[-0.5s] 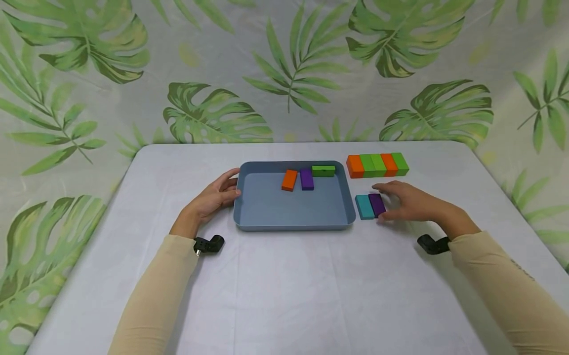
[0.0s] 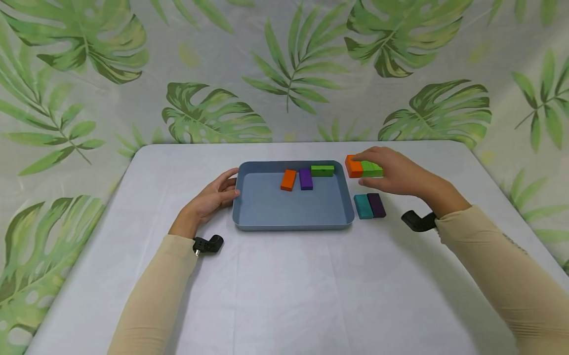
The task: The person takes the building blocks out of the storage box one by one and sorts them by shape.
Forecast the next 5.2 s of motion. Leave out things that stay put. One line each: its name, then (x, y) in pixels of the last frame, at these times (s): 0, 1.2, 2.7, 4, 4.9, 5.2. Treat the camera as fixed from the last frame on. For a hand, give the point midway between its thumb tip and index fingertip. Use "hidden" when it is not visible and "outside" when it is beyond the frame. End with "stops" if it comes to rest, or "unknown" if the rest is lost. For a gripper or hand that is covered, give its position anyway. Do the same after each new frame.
flat orange block: (288, 179) (289, 181) (286, 184) (346, 171) (393, 181) (400, 186)
right hand: (359, 173) (294, 179) (288, 182) (346, 172) (390, 182) (396, 188)

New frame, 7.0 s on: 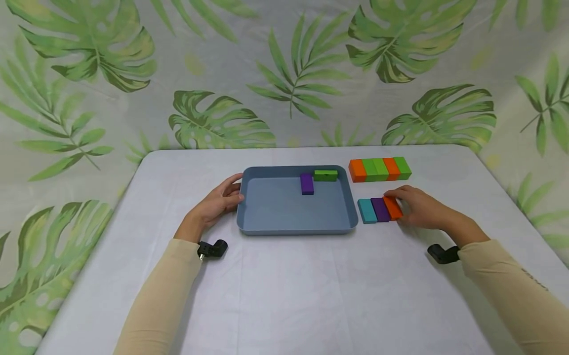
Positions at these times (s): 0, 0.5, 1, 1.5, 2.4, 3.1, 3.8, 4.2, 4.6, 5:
flat green block: (325, 176) (325, 176) (325, 176) (325, 176) (321, 178) (328, 189) (321, 189) (321, 188) (329, 176) (341, 171)
right hand: (392, 207) (393, 207) (379, 189) (337, 178) (325, 178) (325, 182) (324, 190) (323, 189) (330, 177) (342, 173)

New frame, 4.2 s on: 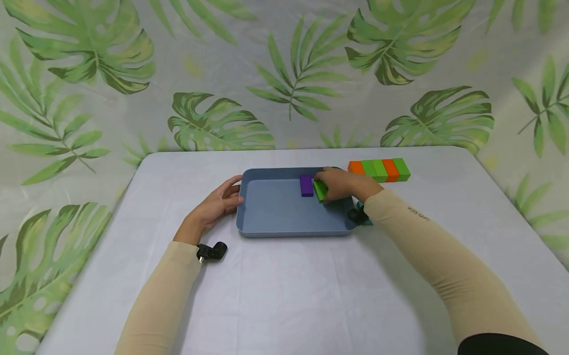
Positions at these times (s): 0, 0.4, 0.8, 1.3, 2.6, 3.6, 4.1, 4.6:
flat green block: (320, 189) (328, 178) (340, 172) (382, 174) (413, 200) (405, 206) stops
right hand: (322, 191) (329, 178) (342, 174) (381, 176) (411, 200) (403, 206) stops

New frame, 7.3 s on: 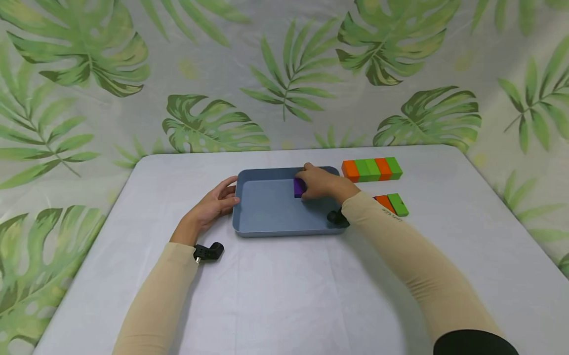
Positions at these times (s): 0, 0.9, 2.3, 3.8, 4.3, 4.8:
flat purple block: (299, 187) (293, 186) (300, 180) (396, 179) (411, 184) (413, 197)
right hand: (301, 188) (299, 188) (302, 180) (395, 181) (411, 186) (415, 196)

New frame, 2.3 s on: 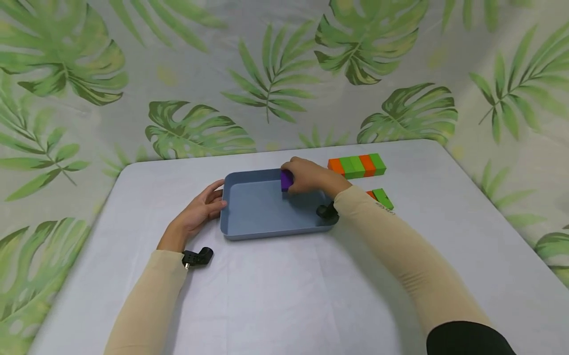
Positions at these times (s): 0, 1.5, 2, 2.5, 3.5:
flat purple block: (286, 180) (378, 175) (393, 180) (396, 192) (394, 197)
right hand: (288, 181) (378, 177) (393, 181) (398, 191) (393, 198)

